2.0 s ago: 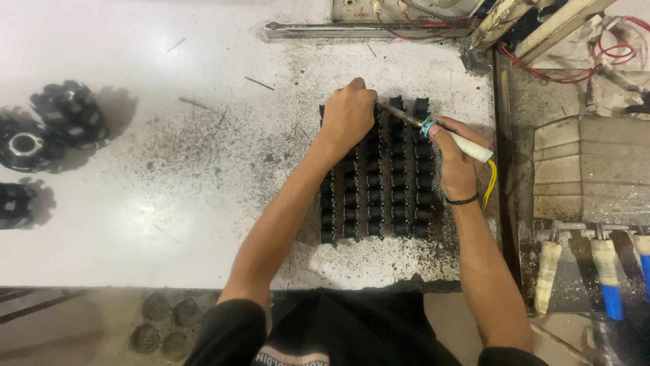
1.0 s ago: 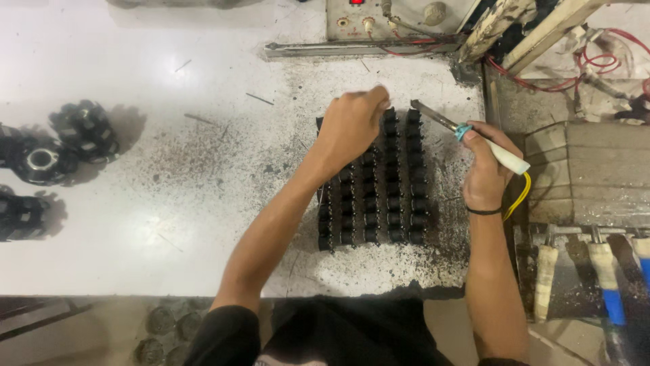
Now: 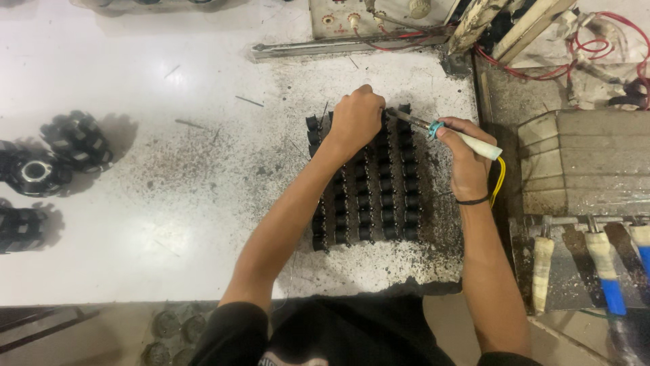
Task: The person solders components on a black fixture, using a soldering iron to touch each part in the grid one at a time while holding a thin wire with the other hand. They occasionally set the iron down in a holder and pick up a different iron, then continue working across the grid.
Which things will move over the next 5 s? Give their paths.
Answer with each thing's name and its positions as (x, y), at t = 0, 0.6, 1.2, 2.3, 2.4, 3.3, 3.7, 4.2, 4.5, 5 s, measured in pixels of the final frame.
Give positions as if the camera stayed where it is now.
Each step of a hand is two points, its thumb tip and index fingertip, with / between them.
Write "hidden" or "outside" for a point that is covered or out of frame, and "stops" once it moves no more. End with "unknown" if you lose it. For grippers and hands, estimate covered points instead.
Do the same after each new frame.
soldering iron with white handle and teal collar: (444, 132) (445, 134) (441, 135) (445, 150) (445, 150) (446, 152) (456, 167) (447, 167) stops
thin solder wire: (322, 199) (322, 200) (323, 200) (327, 204) (327, 204) (325, 204) (328, 211) stops
left hand: (378, 107)/(379, 109) (377, 109)/(382, 109) (380, 108)/(379, 108) (380, 122)/(379, 124) (380, 122)/(378, 125) (381, 121)/(385, 118) (377, 138)/(381, 135) stops
right hand: (442, 132)/(441, 121) (442, 132)/(443, 123) (437, 134)/(439, 123) (446, 148)/(446, 138) (445, 147)/(445, 138) (445, 149)/(446, 138) (452, 167)/(455, 155) (447, 166)/(447, 157) stops

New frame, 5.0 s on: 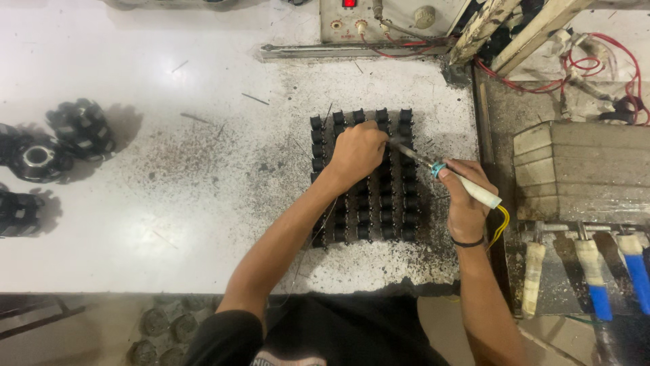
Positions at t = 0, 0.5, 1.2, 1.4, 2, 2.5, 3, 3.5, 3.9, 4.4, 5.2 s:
soldering iron with white handle and teal collar: (444, 174) (443, 174) (444, 194) (444, 193) (444, 192) (443, 193) (449, 209) (448, 207) (448, 207) (447, 208) (463, 216)
thin solder wire: (330, 210) (328, 210) (325, 223) (325, 223) (322, 229) (325, 225) hidden hidden hidden hidden hidden
left hand: (381, 142)/(383, 143) (384, 142)/(381, 140) (380, 157)/(384, 155) (381, 158)/(385, 155) (381, 160)/(382, 160) (382, 156)/(383, 154) (378, 166)/(381, 161) (382, 172)/(382, 173) (380, 173)/(385, 170) (381, 175)/(383, 174) (379, 177)/(379, 172)
right hand: (445, 171)/(447, 161) (443, 173)/(445, 162) (444, 193)/(447, 182) (442, 192)/(445, 180) (448, 191)/(446, 181) (444, 192)/(445, 181) (451, 208)/(453, 196) (448, 206)/(448, 196) (450, 206)/(449, 195) (450, 207)/(451, 196) (463, 218)/(464, 205)

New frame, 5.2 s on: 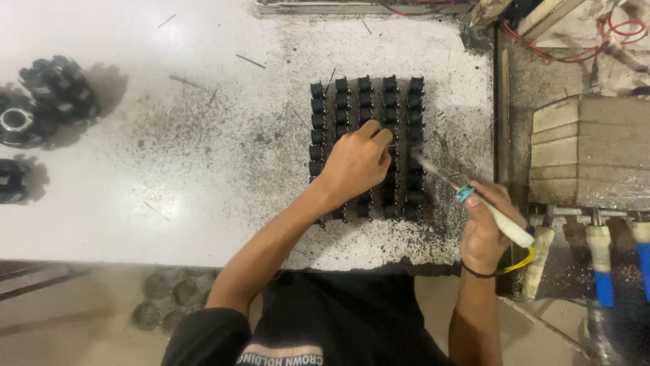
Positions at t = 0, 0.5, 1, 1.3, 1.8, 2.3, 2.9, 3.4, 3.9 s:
soldering iron with white handle and teal collar: (471, 197) (454, 193) (456, 210) (456, 207) (458, 203) (458, 206) (456, 205) (458, 226) (454, 224)
left hand: (383, 153)/(384, 147) (379, 156)/(384, 149) (384, 166)/(390, 160) (384, 168)/(387, 163) (383, 173)/(387, 166) (385, 166)/(388, 163) (389, 162)/(387, 159) (381, 184)/(390, 175) (384, 188)/(390, 179)
right hand: (471, 200)/(474, 186) (450, 194)/(456, 180) (456, 211)/(460, 197) (455, 208)/(459, 193) (459, 203)/(458, 190) (458, 207)/(459, 194) (456, 208)/(460, 194) (458, 227)/(462, 213) (455, 225)/(458, 212)

